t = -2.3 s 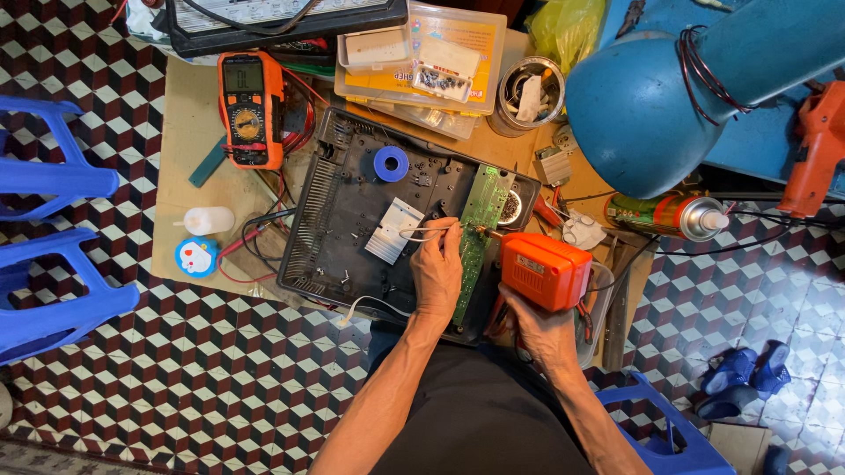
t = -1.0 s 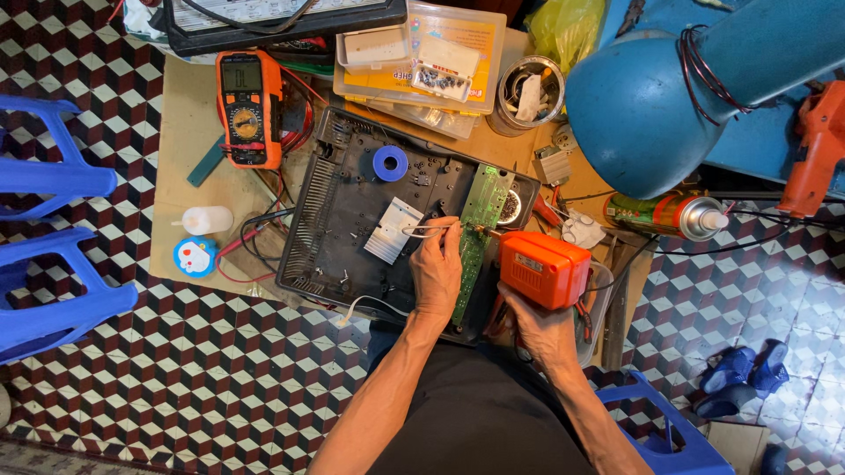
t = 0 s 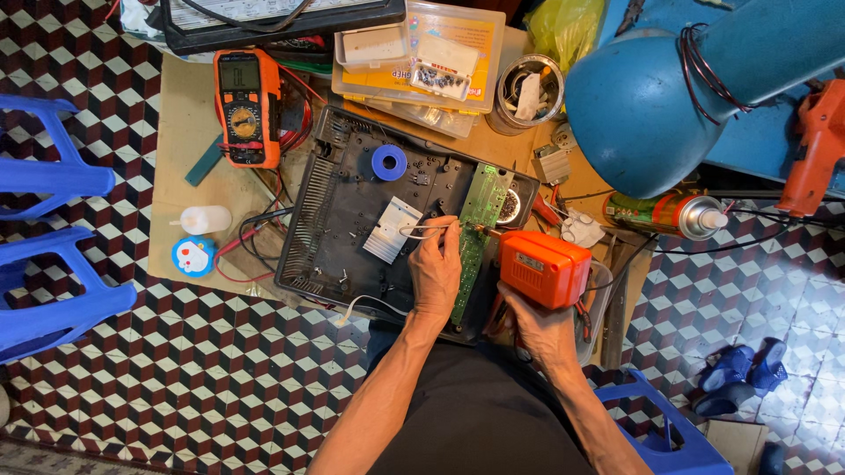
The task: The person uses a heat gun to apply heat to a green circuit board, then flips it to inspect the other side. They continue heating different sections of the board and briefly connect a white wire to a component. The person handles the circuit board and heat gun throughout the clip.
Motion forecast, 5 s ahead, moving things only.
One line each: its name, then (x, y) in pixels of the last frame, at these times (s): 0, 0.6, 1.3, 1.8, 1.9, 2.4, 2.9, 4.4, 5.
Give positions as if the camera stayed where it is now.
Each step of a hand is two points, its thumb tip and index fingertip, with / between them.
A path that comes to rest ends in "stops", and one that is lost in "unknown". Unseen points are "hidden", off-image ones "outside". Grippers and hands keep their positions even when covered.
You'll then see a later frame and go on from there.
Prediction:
orange soldering gun: (543, 268) (542, 269) (542, 269) (565, 279) (575, 282) (583, 267) (585, 264) (610, 338) (569, 308)
long green and brown circuit board: (478, 237) (478, 237) (478, 237) (477, 245) (477, 248) (477, 246) (471, 248) (476, 254) (489, 266)
looped white wire: (420, 232) (418, 233) (424, 230) (439, 211) (434, 209) (429, 220) (420, 201) (408, 220) (429, 217)
left hand: (454, 227)/(454, 223) (455, 227)/(454, 223) (458, 227)/(455, 220) (467, 223)/(459, 225) (466, 223)/(462, 223) (461, 222)/(460, 213) (462, 217)/(454, 219) (468, 226)/(464, 222) (481, 235)/(477, 232)
right hand: (503, 290)/(509, 286) (501, 291)/(509, 285) (502, 290)/(509, 281) (521, 295)/(526, 291) (529, 294)/(534, 288) (538, 280)/(540, 284) (540, 276)/(542, 274) (606, 361)/(648, 353) (572, 338)/(607, 326)

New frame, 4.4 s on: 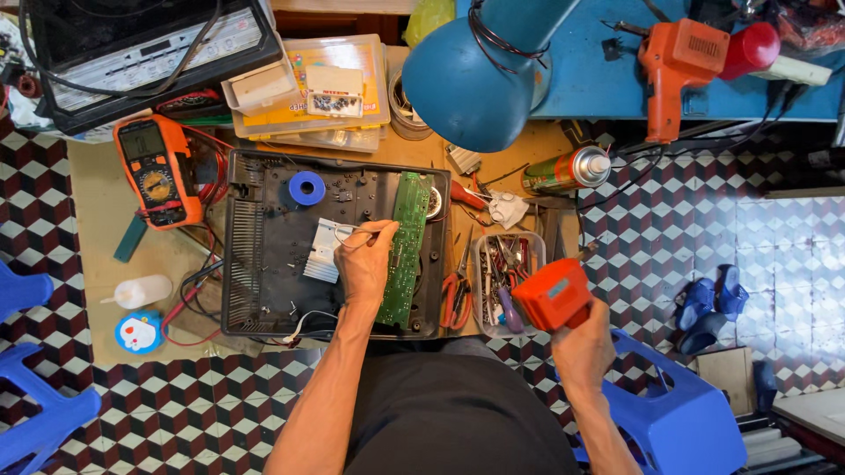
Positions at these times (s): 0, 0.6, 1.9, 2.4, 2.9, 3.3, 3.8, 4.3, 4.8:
orange soldering gun: (554, 296) (518, 281) (524, 265) stops
long green and brown circuit board: (404, 248) (413, 253) (403, 244) (445, 257) (447, 247) (420, 247) (405, 234) (421, 244) (421, 244)
looped white wire: (346, 237) (364, 231) (276, 240) (283, 228) stops
left hand: (393, 226)/(390, 224) (404, 230)/(401, 229) (281, 267)/(271, 268) (368, 200)/(367, 189) (383, 180)/(382, 174) (422, 169)/(424, 150) (422, 175)/(429, 160) (417, 204)/(418, 195) (411, 210)/(419, 203)
right hand: (552, 315)/(584, 297) (524, 305)/(550, 285) (373, 261)/(430, 229) (436, 257)/(446, 239) (450, 242)/(437, 232) (397, 252)/(440, 217) (392, 252)/(422, 210) (469, 294)/(486, 286) (460, 306)/(475, 284)

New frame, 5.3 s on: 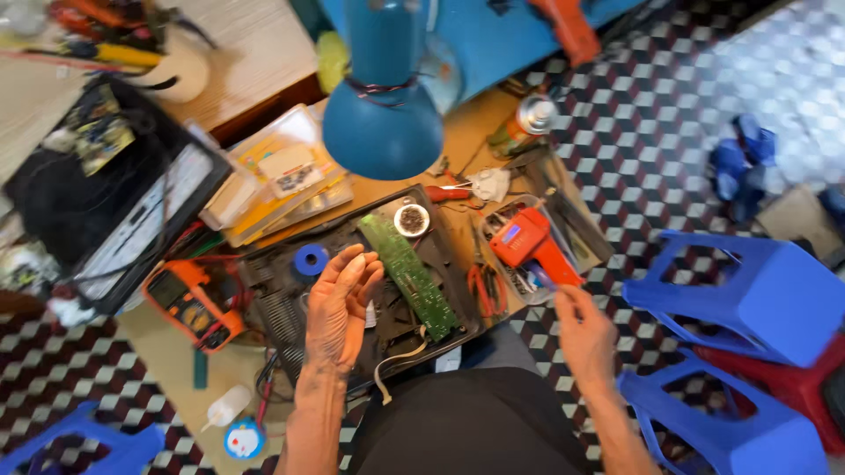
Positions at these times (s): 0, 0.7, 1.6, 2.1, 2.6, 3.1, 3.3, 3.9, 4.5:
long green and brown circuit board: (408, 277) (382, 281) (380, 282) (364, 291) (356, 294) (351, 296) (369, 297) (345, 328) (338, 358)
left hand: (356, 263)/(360, 250) (259, 396)/(265, 378) (259, 377)/(264, 361) (262, 397)/(267, 381) (262, 393)/(266, 375) (261, 395)/(263, 378) (275, 389)/(279, 367) (302, 346)/(309, 330) (257, 325)/(267, 307)
right hand: (558, 294)/(563, 284) (370, 289)/(384, 242) (403, 262)/(405, 256) (391, 269)/(377, 254) (387, 266)/(363, 243) (387, 261)/(365, 237) (379, 276)/(372, 255) (368, 316)/(363, 288) (336, 242)/(329, 235)

